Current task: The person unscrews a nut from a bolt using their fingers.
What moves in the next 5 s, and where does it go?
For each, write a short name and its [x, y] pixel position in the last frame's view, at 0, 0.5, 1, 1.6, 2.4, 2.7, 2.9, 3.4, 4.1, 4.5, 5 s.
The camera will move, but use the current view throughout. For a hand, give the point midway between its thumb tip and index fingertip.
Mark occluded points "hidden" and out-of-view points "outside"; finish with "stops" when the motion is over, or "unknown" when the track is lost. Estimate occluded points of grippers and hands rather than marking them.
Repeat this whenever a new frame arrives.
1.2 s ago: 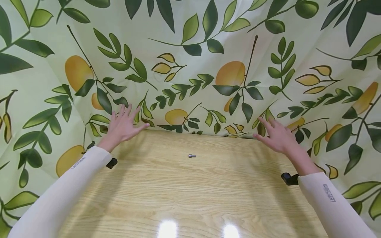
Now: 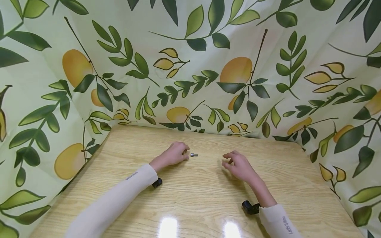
silver metal bolt: [194, 155] [195, 156] [195, 155] [198, 156] [203, 167] [202, 167] [203, 166] [202, 165] [206, 164] [202, 163] [201, 163]
small silver nut: [192, 155] [194, 156] [194, 155] [196, 157] [202, 167] [203, 167] [204, 166] [203, 165] stops
left hand: [190, 156] [195, 158] [195, 158] [198, 159] [205, 170] stops
right hand: [225, 161] [223, 159] [221, 158] [213, 155] [204, 165] [204, 167] [204, 168] [206, 167] stops

